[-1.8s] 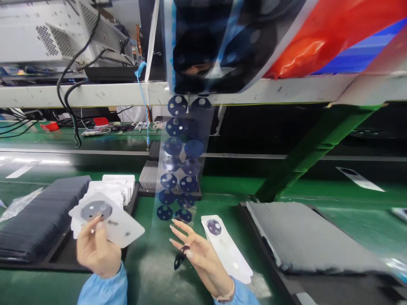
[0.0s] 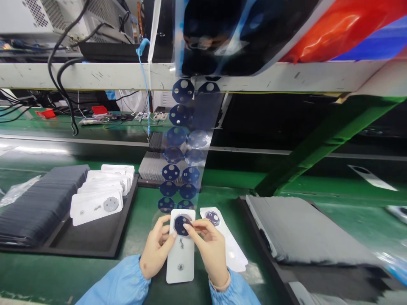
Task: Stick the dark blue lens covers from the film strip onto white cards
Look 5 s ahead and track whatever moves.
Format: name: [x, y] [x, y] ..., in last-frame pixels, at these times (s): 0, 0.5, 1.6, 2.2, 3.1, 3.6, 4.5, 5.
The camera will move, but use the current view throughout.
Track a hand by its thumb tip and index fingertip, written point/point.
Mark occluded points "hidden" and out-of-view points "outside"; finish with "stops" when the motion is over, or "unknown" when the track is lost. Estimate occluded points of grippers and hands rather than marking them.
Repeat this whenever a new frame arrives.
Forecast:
white card: [181, 247] [181, 246] [182, 247] [183, 253] [209, 232] stops
dark blue round lens cover: [182, 225] [183, 225] [179, 227] [183, 231] [202, 215] stops
white card: [97, 208] [97, 208] [97, 208] [97, 208] [94, 211] [93, 209] [146, 250] [153, 246]
left hand: [177, 231]/[175, 218] [177, 231]/[175, 219] [179, 231]/[172, 225] [183, 236]/[178, 224] [112, 209]/[105, 194] [93, 199]/[90, 197] [153, 230]/[164, 217] [163, 218]/[160, 225]
right hand: [186, 226]/[189, 226] [186, 225]/[190, 225] [183, 229]/[186, 226] [183, 228]/[188, 233] [218, 212]/[224, 206] [216, 214]/[221, 200] [175, 213]/[171, 222] [172, 218]/[162, 210]

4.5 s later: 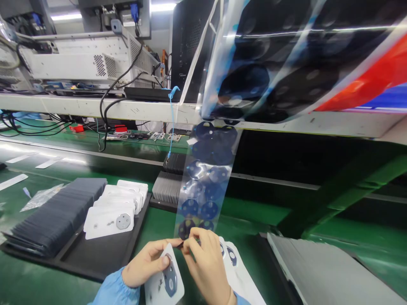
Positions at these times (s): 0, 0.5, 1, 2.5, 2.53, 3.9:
white card: [163, 280] [169, 276] [179, 281] [190, 275] [191, 277] [198, 288]
dark blue round lens cover: [185, 233] hidden hidden [190, 264] [191, 264] [193, 262]
left hand: [168, 258]/[178, 245] [178, 246]/[173, 253] [185, 258]/[178, 263] [183, 247]/[187, 250] [184, 248]/[188, 250] [193, 261]/[194, 258]
right hand: [193, 242]/[187, 251] [187, 247]/[177, 236] [194, 266]/[182, 253] [192, 261]/[195, 259] [192, 261]/[195, 259] [196, 261]/[197, 259]

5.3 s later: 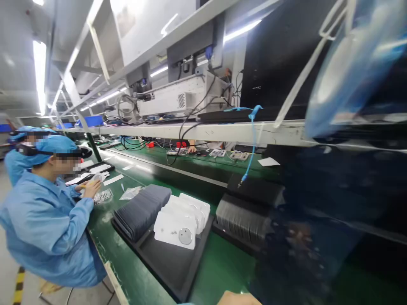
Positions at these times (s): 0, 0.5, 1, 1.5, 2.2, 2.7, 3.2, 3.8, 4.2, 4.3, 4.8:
white card: [175, 231] [176, 234] [176, 229] [226, 302] outside outside outside outside outside outside outside
clear film strip of lens covers: [312, 225] [312, 225] [312, 225] [301, 242] [302, 235] [312, 228] stops

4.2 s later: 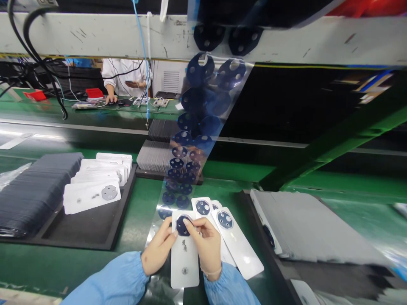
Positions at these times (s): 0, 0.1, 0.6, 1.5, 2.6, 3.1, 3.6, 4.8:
white card: [184, 249] [184, 249] [180, 251] [178, 253] [206, 230] stops
dark blue round lens cover: [184, 225] [184, 225] [182, 226] [180, 231] [202, 209] stops
white card: [92, 197] [92, 197] [92, 197] [92, 197] [91, 197] [148, 220] [153, 243] [162, 234]
clear film strip of lens covers: [191, 149] [191, 149] [191, 149] [191, 149] [191, 149] [186, 162] [201, 151] [192, 150]
left hand: [181, 229]/[183, 220] [181, 229]/[183, 219] [181, 227]/[181, 223] [188, 239]/[178, 226] [107, 192]/[101, 190] [153, 200]/[156, 199] [169, 226]/[174, 225] [164, 214]/[159, 207]
right hand: [186, 221]/[191, 228] [186, 221]/[191, 228] [183, 226]/[188, 228] [183, 225]/[187, 220] [216, 211]/[221, 200] [178, 223]/[179, 207] [174, 229]/[173, 214] [186, 225]/[196, 215]

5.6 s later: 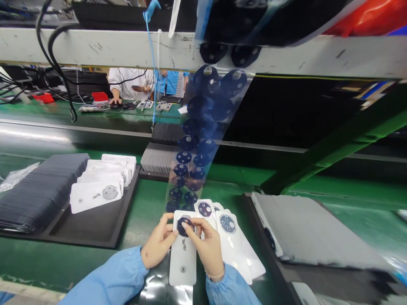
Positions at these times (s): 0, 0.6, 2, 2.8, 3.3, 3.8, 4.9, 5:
white card: [184, 248] [182, 248] [180, 249] [179, 245] [185, 256] [195, 229] [229, 233] [229, 233]
dark blue round lens cover: [185, 226] [185, 227] [183, 226] [180, 225] [185, 234] [192, 208] hidden hidden
clear film strip of lens covers: [196, 151] [196, 151] [196, 151] [196, 151] [196, 151] [196, 151] [193, 161] [193, 160]
left hand: [182, 229]/[180, 219] [182, 229]/[180, 219] [181, 227]/[177, 222] [185, 232]/[172, 219] [189, 240]/[182, 229] [139, 195]/[140, 191] [112, 194]/[99, 188] [109, 189]/[99, 189]
right hand: [186, 223]/[188, 223] [186, 224]/[188, 222] [184, 226]/[186, 224] [185, 223]/[186, 227] [188, 221]/[187, 229] [199, 216]/[199, 212] [182, 238]/[186, 217] [182, 238]/[185, 216]

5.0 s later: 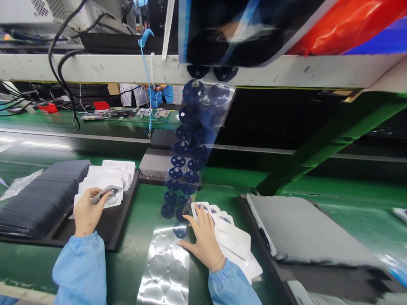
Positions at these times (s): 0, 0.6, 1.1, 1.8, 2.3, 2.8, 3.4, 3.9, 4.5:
white card: [100, 197] [145, 242] [146, 249] [157, 226] [181, 249] stops
dark blue round lens cover: [181, 230] [177, 236] [182, 235] [189, 233] [178, 227] stops
clear film strip of lens covers: [188, 164] [188, 149] [190, 148] [190, 156] stops
left hand: [111, 193]/[101, 193] [157, 210]/[161, 213] [163, 212]/[166, 224] [152, 207]/[156, 205] [173, 221]/[180, 221] [176, 224]/[183, 220] [177, 225]/[183, 223] [179, 228]/[182, 223] [182, 232]/[178, 222]
right hand: [181, 241]/[183, 219] [180, 241]/[182, 212] [183, 228]/[176, 221] [184, 233]/[189, 226] [180, 227]/[183, 225] [181, 227]/[185, 226] [181, 227]/[184, 225] [181, 228]/[187, 219] [183, 224]/[182, 232]

